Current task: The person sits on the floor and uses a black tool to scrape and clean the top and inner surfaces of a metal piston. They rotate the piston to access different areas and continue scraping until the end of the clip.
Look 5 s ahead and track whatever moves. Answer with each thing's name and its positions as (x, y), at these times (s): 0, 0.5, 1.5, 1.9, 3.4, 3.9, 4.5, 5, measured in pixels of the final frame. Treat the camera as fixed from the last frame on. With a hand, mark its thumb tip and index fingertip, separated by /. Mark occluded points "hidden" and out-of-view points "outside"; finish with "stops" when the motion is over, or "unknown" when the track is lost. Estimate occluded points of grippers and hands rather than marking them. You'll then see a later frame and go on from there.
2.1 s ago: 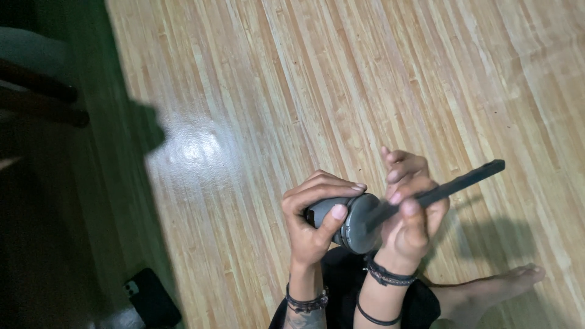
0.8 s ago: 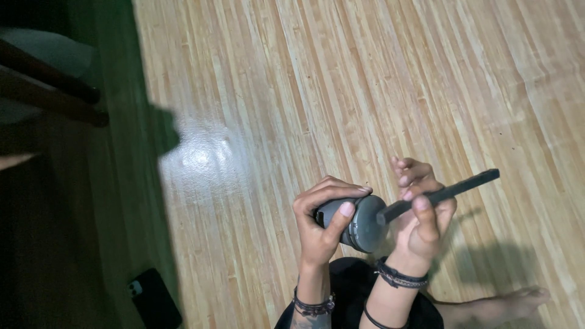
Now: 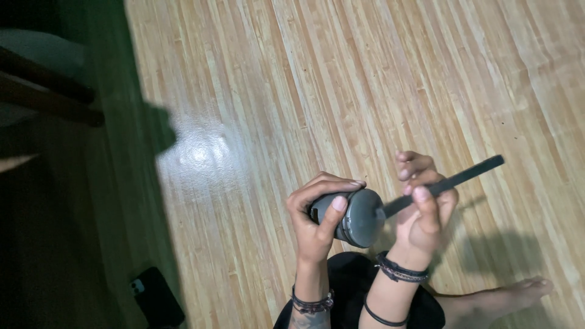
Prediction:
gray metal piston: (348, 217) (347, 213) (353, 219) (350, 215) (343, 194) (339, 193) (336, 196) (331, 202)
black long-handled brush tool: (439, 186) (436, 196) (427, 188) (429, 191) (430, 188) (429, 184) (420, 195) (418, 198)
left hand: (346, 196)/(360, 187) (330, 189)/(351, 181) (353, 194)/(366, 187) (349, 191)/(363, 185) (329, 180)/(336, 152) (343, 202)/(339, 151) (336, 203)/(346, 153) (295, 212)/(338, 154)
right hand: (419, 190)/(406, 197) (411, 206)/(398, 206) (406, 196)/(392, 193) (399, 199)/(387, 197) (399, 193)/(400, 181) (394, 190)/(402, 185) (383, 205)/(394, 199) (382, 212)/(389, 204)

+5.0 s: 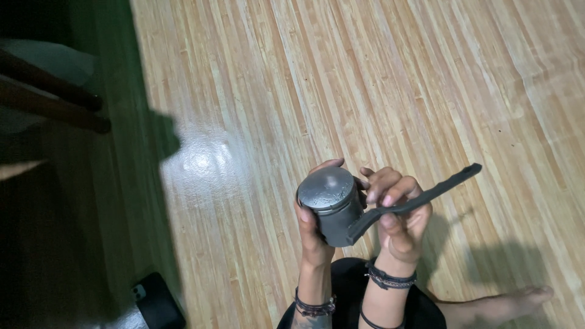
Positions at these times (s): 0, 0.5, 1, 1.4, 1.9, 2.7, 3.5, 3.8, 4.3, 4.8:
left hand: (297, 214)/(338, 160) (300, 210)/(331, 148) (324, 217)/(331, 161) (325, 213)/(335, 160) (329, 214)/(336, 162) (325, 217)/(336, 162) (324, 215)/(334, 164) (326, 215)/(335, 165) (326, 217)/(337, 164) (325, 218)/(340, 163)
right hand: (381, 215)/(388, 207) (391, 208)/(390, 199) (381, 202)/(381, 196) (383, 202)/(381, 196) (386, 198)/(384, 193) (383, 206)/(381, 199) (380, 207)/(377, 202) (381, 207)/(379, 200) (386, 204)/(380, 197) (379, 212)/(377, 205)

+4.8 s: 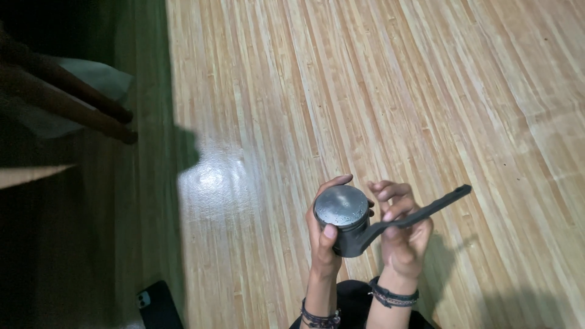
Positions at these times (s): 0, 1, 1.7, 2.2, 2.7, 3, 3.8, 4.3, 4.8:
left hand: (336, 227)/(351, 180) (328, 225)/(346, 181) (326, 226)/(344, 181) (325, 227)/(346, 182) (325, 225)/(342, 180) stops
right hand: (387, 227)/(384, 221) (395, 220)/(393, 214) (394, 221)/(393, 217) (381, 234)/(381, 226) (378, 233)/(376, 226) (378, 232)/(378, 225) (373, 237)/(373, 231) (387, 223)/(386, 214) (389, 217)/(385, 211)

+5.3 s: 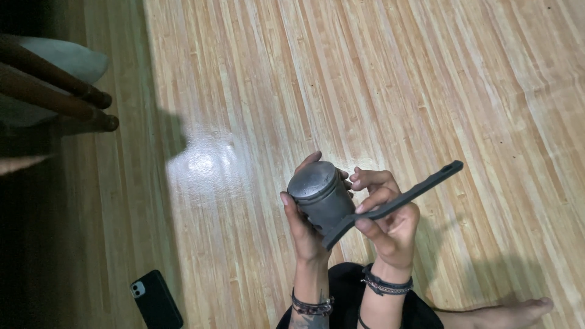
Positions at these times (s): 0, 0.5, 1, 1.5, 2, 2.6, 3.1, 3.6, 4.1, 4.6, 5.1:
black long-handled brush tool: (393, 205) (402, 194) (398, 200) (391, 204) (404, 195) (389, 206) (398, 199) (402, 197) (390, 204) (393, 200) (406, 191)
left hand: (277, 187)/(318, 156) (280, 195)/(316, 157) (284, 195)/(319, 157) (284, 195)/(320, 163) (285, 195)/(322, 163) (286, 195)/(323, 163) (286, 195)/(321, 164) (289, 196)/(324, 165) (286, 198)/(320, 158) (286, 197)/(320, 160) (299, 206)/(332, 163)
right hand: (353, 222)/(359, 214) (369, 209)/(371, 203) (366, 216)/(367, 210) (356, 220)/(356, 216) (376, 204)/(375, 200) (354, 222)/(354, 218) (365, 213)/(365, 207) (371, 210)/(371, 203) (351, 223)/(358, 215) (359, 217)/(359, 208) (377, 201)/(378, 196)

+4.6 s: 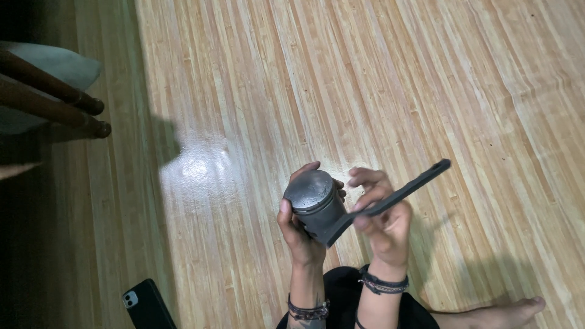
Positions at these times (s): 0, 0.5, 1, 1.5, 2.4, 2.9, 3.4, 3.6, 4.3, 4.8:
gray metal piston: (315, 205) (321, 209) (330, 212) (333, 214) (331, 211) (312, 194) (320, 180) (315, 181) (323, 188) (337, 190)
black long-handled brush tool: (388, 201) (400, 193) (398, 204) (420, 189) (404, 192) (440, 190) (406, 200) (379, 203) (379, 194) (369, 209)
left hand: (282, 199)/(315, 162) (295, 208)/(327, 165) (307, 211)/(335, 173) (293, 198)/(337, 171) (337, 223)/(340, 172) (275, 183)/(305, 164) (306, 190)/(323, 167) (295, 187)/(318, 164) (322, 182)/(306, 168) (345, 198)/(330, 162)
right hand: (355, 219)/(355, 210) (373, 203)/(373, 197) (370, 219)/(368, 211) (411, 188)/(400, 186) (389, 199)/(383, 192) (419, 180)/(422, 168) (391, 186)/(399, 158) (392, 199)/(378, 166) (388, 190)/(382, 185) (372, 207)/(360, 196)

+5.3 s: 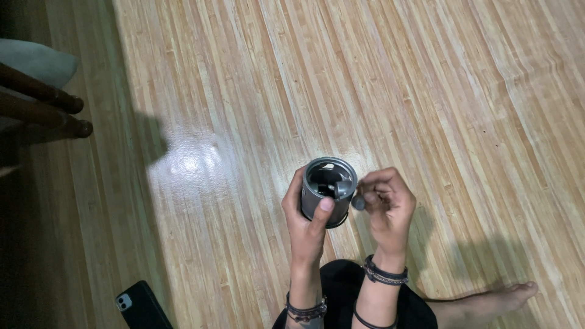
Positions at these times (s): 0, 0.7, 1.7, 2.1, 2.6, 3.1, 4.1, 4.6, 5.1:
gray metal piston: (328, 191) (324, 191) (324, 195) (324, 196) (323, 197) (323, 196) (323, 194) (319, 197) (323, 203)
black long-handled brush tool: (363, 198) (367, 194) (376, 192) (372, 196) (378, 193) (372, 197) (373, 198) (373, 195) (372, 200)
left hand: (333, 195)/(323, 163) (330, 189)/(317, 160) (336, 206)/(323, 167) (333, 212)/(322, 171) (336, 210)/(321, 167) (334, 211)/(320, 167) (332, 218)/(310, 173) (328, 214)/(305, 174) (335, 221)/(313, 173)
right hand: (365, 188)/(360, 181) (356, 197)/(360, 186) (357, 223)/(366, 189) (346, 237)/(361, 197) (351, 229)/(368, 192) (338, 241)/(361, 202) (339, 241)/(360, 201) (345, 229)/(362, 195) (354, 240)/(361, 200)

